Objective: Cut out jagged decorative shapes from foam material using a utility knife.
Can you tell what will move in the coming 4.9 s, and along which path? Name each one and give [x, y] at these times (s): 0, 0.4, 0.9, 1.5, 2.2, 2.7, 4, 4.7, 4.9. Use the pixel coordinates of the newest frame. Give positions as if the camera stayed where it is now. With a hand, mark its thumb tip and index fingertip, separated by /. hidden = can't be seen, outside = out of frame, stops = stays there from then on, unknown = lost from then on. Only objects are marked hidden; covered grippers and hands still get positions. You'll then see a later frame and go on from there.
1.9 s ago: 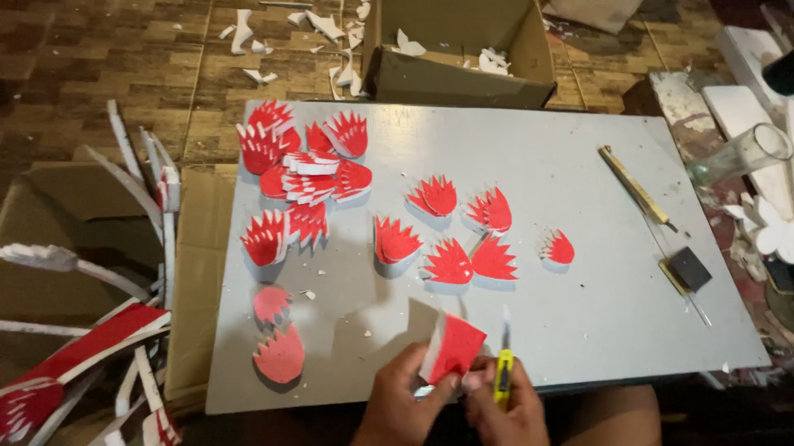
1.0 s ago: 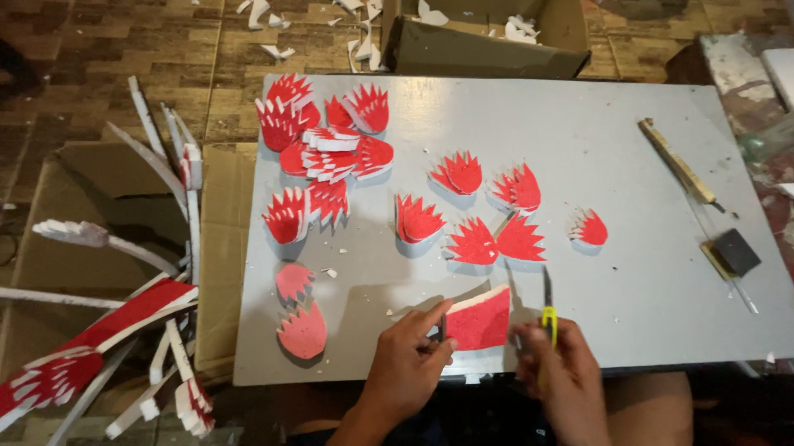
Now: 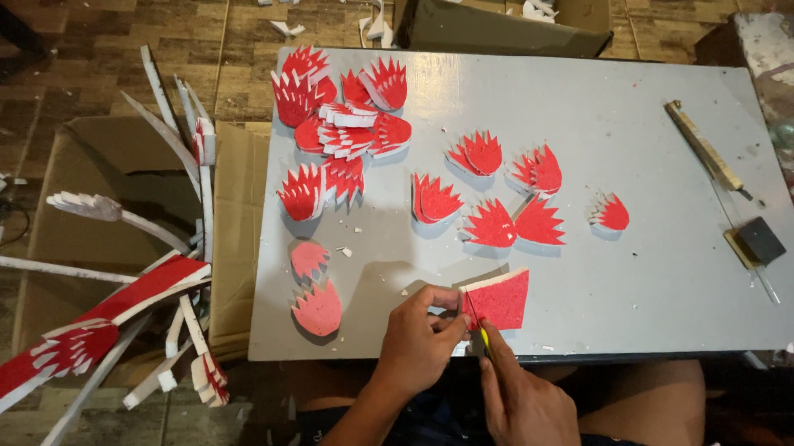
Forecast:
red and white foam piece: [496, 301] [496, 299] [496, 302] [497, 304] [491, 286] stops
yellow utility knife: [484, 336] [486, 335] [483, 327] [514, 319] [480, 324] [479, 324] [480, 320] [483, 325] [476, 313]
left hand: [466, 315]/[461, 305] [464, 316]/[461, 305] [465, 319]/[462, 303] [472, 331]/[465, 299] [462, 312]/[457, 289] [461, 313]/[458, 287] [465, 311]/[459, 296] stops
right hand: [486, 367]/[489, 322] [490, 368]/[491, 322] [484, 361]/[489, 312] [515, 345]/[521, 301] [485, 355]/[485, 311] [486, 356]/[486, 312] [483, 356]/[490, 333] [486, 360]/[492, 337] [480, 345]/[487, 331]

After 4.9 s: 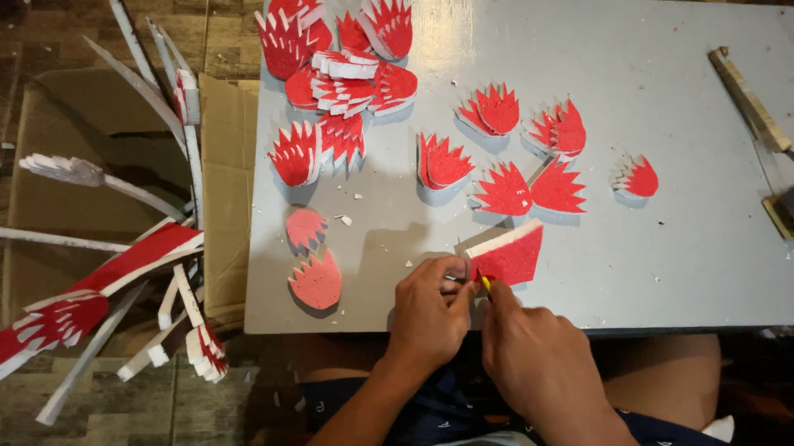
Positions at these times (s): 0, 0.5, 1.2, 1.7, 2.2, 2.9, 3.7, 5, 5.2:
red and white foam piece: [506, 256] [510, 257] [509, 255] [508, 253] [509, 254] [510, 254] [507, 263] [481, 250] [489, 249]
yellow utility knife: [486, 284] [501, 305] [498, 297] [493, 290] [500, 294] [506, 297] [577, 370] [527, 278] [538, 285]
left hand: [473, 284]/[470, 271] [474, 283]/[469, 273] [476, 281]/[470, 269] [478, 281]/[469, 271] [479, 283]/[472, 270] [478, 285]/[472, 276] [483, 302]/[479, 285] [472, 283]/[450, 229] [470, 271]/[470, 248]
right hand: [489, 317]/[497, 302] [506, 345]/[512, 315] [511, 336]/[513, 319] [517, 337]/[505, 290] [525, 354]/[511, 293] [542, 346]/[518, 293] [554, 382]/[550, 373] [525, 292]/[503, 270] [537, 298]/[514, 273]

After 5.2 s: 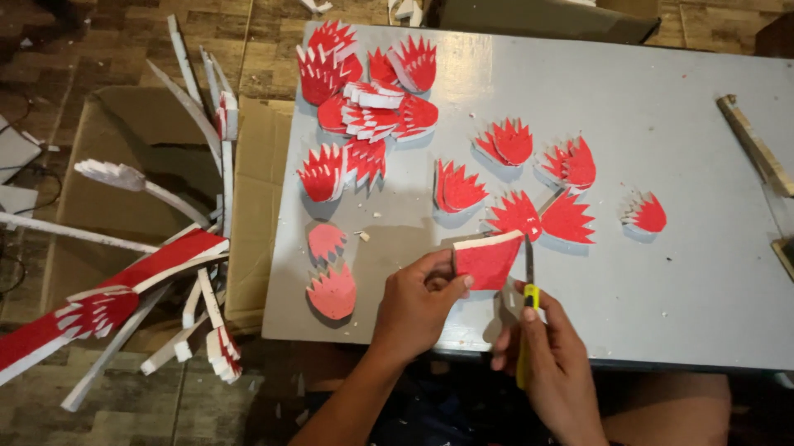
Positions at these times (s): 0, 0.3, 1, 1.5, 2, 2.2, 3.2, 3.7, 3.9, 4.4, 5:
red and white foam piece: [486, 260] [489, 262] [495, 256] [498, 247] stops
yellow utility knife: [531, 296] [514, 307] [490, 294] [488, 290] [477, 276] [469, 270] [527, 318] [483, 277] [480, 279] [482, 285] [510, 280]
left hand: [467, 280]/[469, 258] [464, 273]/[458, 243] [476, 275]/[469, 260] [475, 263]/[468, 251] [465, 263]/[462, 253] [459, 269]/[460, 251] [467, 269]/[464, 259] [469, 264]/[460, 254] stops
right hand: [529, 308]/[510, 285] [513, 330]/[511, 291] [490, 323]/[491, 281] [484, 325]/[500, 279] [481, 319]/[490, 280] [477, 310]/[485, 282] [530, 344]/[519, 334] [477, 304]/[485, 274] [476, 306]/[479, 275] [479, 313]/[485, 289] [515, 298]/[509, 320]

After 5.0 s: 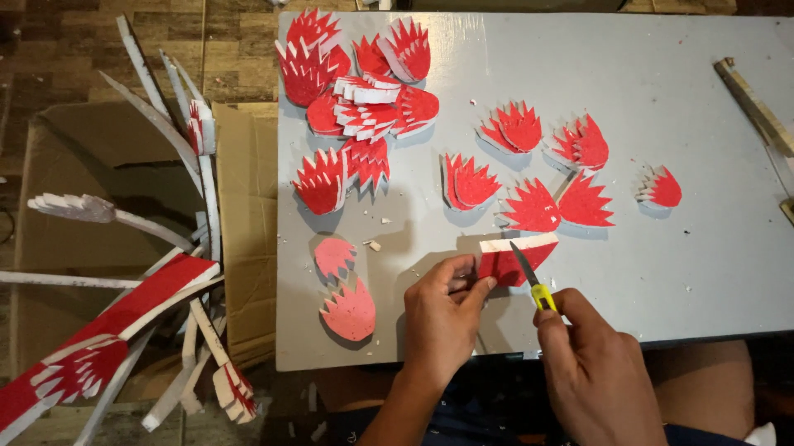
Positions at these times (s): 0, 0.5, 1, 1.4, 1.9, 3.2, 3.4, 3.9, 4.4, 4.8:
red and white foam piece: [515, 258] [516, 256] [519, 256] [519, 255] [517, 256] [509, 256] [510, 259] [511, 290] [511, 288] [518, 267]
yellow utility knife: [542, 296] [515, 296] [508, 297] [499, 277] [504, 291] [495, 291] [555, 330] [494, 235] [510, 228] [582, 373]
right hand: [551, 316]/[547, 339] [517, 334]/[517, 292] [511, 335]/[507, 296] [502, 317]/[508, 304] [512, 336]/[519, 300] [507, 328]/[516, 327] [567, 342]/[553, 313] [505, 273]/[482, 266] [504, 263]/[498, 261] [579, 398]/[559, 370]

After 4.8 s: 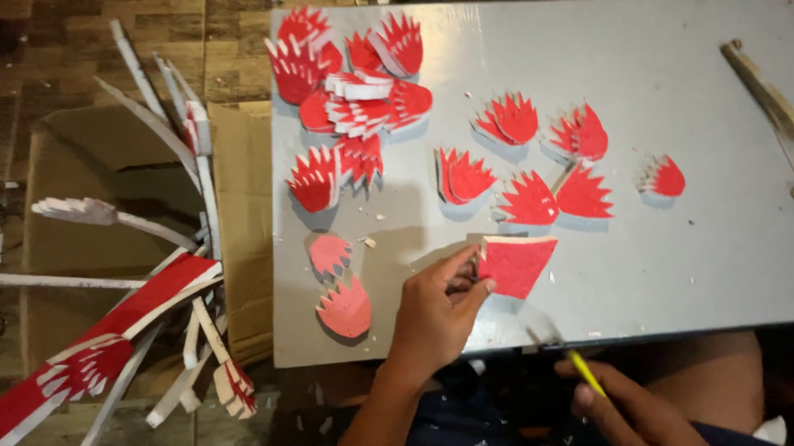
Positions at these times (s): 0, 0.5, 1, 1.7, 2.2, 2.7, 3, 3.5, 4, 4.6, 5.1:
red and white foam piece: [515, 264] [515, 261] [513, 259] [514, 262] [515, 260] [515, 258] [507, 256] stops
yellow utility knife: [583, 370] [504, 291] [504, 286] [504, 282] [497, 273] [498, 277] [580, 320] [516, 288] [508, 289] stops
left hand: [490, 284]/[477, 246] [484, 278]/[480, 256] [484, 277]/[478, 263] [482, 279]/[477, 265] [481, 280]/[477, 264] [481, 279]/[473, 265] [480, 275]/[474, 262] [479, 271]/[474, 259] [477, 274]/[469, 258] [478, 275]/[472, 260] [479, 277]/[476, 261]
right hand: [580, 395]/[561, 367] [509, 325]/[511, 277] [506, 324]/[512, 275] [522, 329]/[528, 310] [517, 313]/[523, 309] [519, 319]/[523, 311] [580, 358]/[588, 321] [517, 314]/[514, 285] [511, 317]/[508, 299] [507, 305]/[519, 299] [512, 308]/[522, 304]

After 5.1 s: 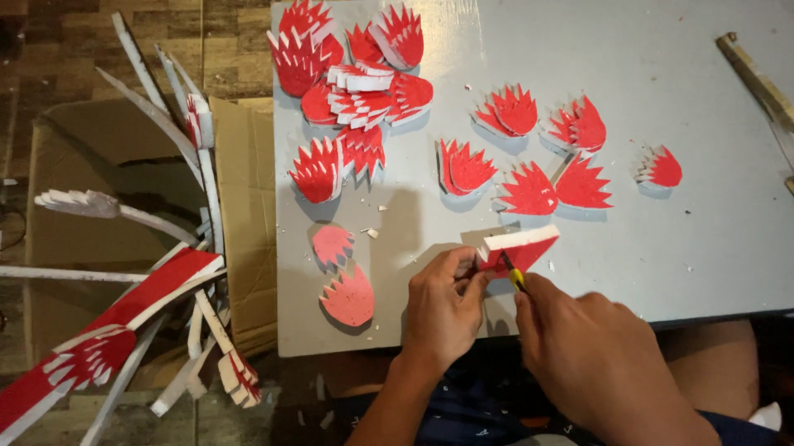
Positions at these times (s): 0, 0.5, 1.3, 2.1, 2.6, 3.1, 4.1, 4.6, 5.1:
yellow utility knife: [516, 279] [508, 270] [591, 253] [595, 364] [529, 288] [524, 296] [511, 285] [513, 281] [499, 266]
right hand: [521, 303]/[530, 299] [511, 293]/[519, 296] [598, 282]/[581, 265] [600, 390]/[578, 344] [535, 310]/[525, 263] [528, 327]/[530, 276] [518, 335]/[524, 278] [524, 334]/[527, 289] [518, 314]/[518, 287]

